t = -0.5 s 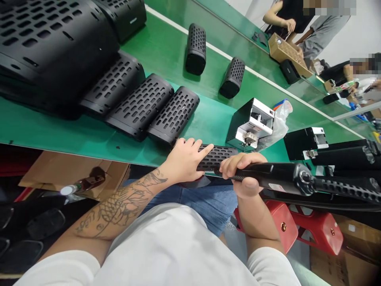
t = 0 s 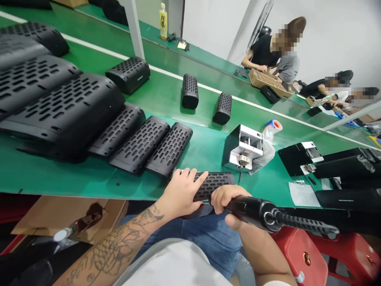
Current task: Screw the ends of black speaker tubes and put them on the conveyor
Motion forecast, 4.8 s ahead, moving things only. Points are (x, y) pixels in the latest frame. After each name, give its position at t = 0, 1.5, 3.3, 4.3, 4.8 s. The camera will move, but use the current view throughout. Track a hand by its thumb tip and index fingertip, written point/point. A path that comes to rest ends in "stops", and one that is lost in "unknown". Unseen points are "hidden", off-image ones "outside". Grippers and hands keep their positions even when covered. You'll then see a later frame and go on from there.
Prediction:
black electric screwdriver: (250, 211) (229, 212) hidden hidden (302, 166)
black perforated speaker tube: (205, 185) (204, 186) (225, 89) (231, 111) (231, 111)
black perforated speaker tube: (190, 91) (190, 91) (190, 91) (203, 94) (195, 119)
left hand: (201, 200)/(205, 173) (191, 200)/(199, 178) (229, 97)/(213, 89) (212, 104)/(198, 92) (181, 136)/(175, 107)
right hand: (224, 235)/(222, 210) (206, 225)/(200, 204) unknown

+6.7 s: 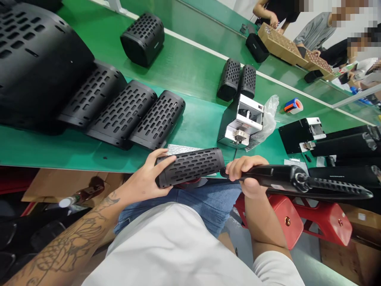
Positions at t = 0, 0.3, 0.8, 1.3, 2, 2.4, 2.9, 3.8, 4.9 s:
black electric screwdriver: (271, 176) (291, 127) (302, 162) (250, 189) (244, 189) (282, 126) (290, 198) (205, 194) (281, 131)
black perforated speaker tube: (189, 167) (190, 167) (193, 166) (193, 166) (192, 166) (196, 165) (198, 164) (193, 165) (204, 177)
left hand: (169, 182)/(177, 158) (172, 184)/(167, 152) (176, 182)/(171, 152) (178, 182)/(171, 152) (178, 182)/(171, 151) (178, 179)/(173, 148) (181, 181)/(176, 148) (184, 183)/(178, 147) (191, 179)/(219, 179)
right hand: (250, 186)/(246, 175) (286, 117)/(278, 121) (301, 160)/(282, 146) (223, 197)/(221, 181) (218, 203)/(217, 185) (278, 113)/(271, 122) (276, 199)/(255, 175) (168, 210)/(176, 190) (276, 120)/(270, 125)

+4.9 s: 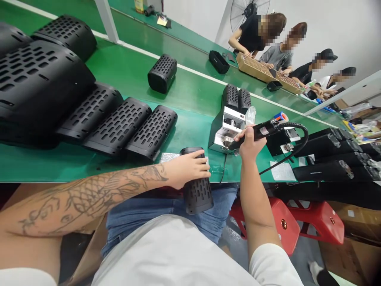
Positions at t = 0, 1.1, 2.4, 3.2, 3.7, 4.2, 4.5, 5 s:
black electric screwdriver: (257, 133) (254, 170) (258, 135) (227, 170) (225, 174) (257, 130) (262, 138) (265, 152)
black perforated speaker tube: (196, 180) (185, 167) (190, 167) (191, 168) (191, 167) (193, 167) (191, 167) (189, 166)
left hand: (184, 183)/(211, 181) (191, 180)/(191, 154) (187, 181)/(193, 154) (189, 181)/(194, 154) (188, 181)/(193, 155) (196, 176)/(196, 156) (177, 180)/(173, 153) (182, 178)/(187, 166)
right hand: (251, 124)/(248, 129) (233, 172)/(233, 169) (251, 126)/(250, 130) (198, 176)/(206, 172) (193, 187)/(199, 178) (250, 120)/(248, 127) (254, 128)/(253, 130) (280, 144)/(266, 141)

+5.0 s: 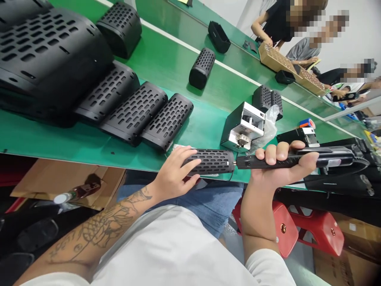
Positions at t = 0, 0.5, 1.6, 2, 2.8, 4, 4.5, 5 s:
black electric screwdriver: (295, 159) (309, 150) (293, 143) (292, 142) (313, 159) (217, 183) (228, 204) (239, 225)
left hand: (194, 172)/(203, 161) (186, 174)/(181, 143) (182, 175)/(179, 143) (183, 175)/(180, 144) (186, 177)/(184, 145) (187, 178)/(187, 148) (190, 183)/(186, 147) (188, 186)/(192, 184)
right hand: (317, 153)/(297, 147) (302, 138)/(298, 139) (292, 132)/(284, 134) (292, 130)/(282, 132) (317, 146)/(292, 144) (190, 193)/(194, 170) unknown

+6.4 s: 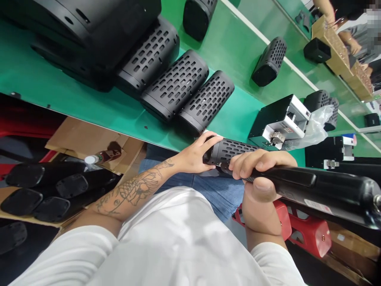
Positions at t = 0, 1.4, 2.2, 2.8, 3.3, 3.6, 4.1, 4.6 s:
black electric screwdriver: (301, 188) hidden (290, 177) (328, 185) (334, 135) (344, 144) (367, 194) (343, 192)
black perforated speaker tube: (230, 154) (248, 92) (273, 49) stops
black perforated speaker tube: (268, 61) (268, 61) (268, 61) (292, 62) (224, 159) (220, 155) stops
left hand: (214, 166)/(225, 138) (228, 115)/(208, 78) (279, 84)/(275, 58) (280, 69)/(266, 52) (202, 174)/(205, 141) (202, 168)/(206, 139) stops

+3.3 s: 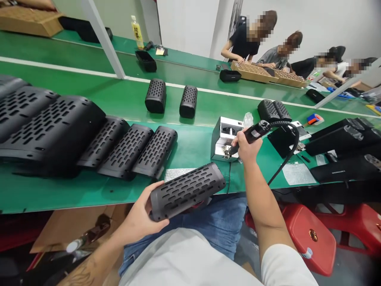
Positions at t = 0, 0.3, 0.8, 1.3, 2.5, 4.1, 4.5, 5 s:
black electric screwdriver: (250, 135) (254, 140) (253, 180) (245, 184) (264, 165) (226, 211) (223, 205) (219, 188)
black perforated speaker tube: (186, 191) (186, 188) (187, 187) (191, 187) (196, 184) stops
left hand: (168, 215)/(164, 182) (171, 208)/(168, 179) (172, 208)/(168, 178) (173, 209)/(168, 178) (176, 204)/(171, 175) (179, 206)/(176, 187) (178, 205)/(167, 181) (178, 206)/(170, 181)
right hand: (239, 129)/(242, 133) (243, 136)/(245, 138) (233, 184)/(234, 179) (220, 190)/(229, 187) (249, 157)/(249, 154) (206, 215)/(213, 201) (203, 206)/(209, 195) (197, 193)/(208, 189)

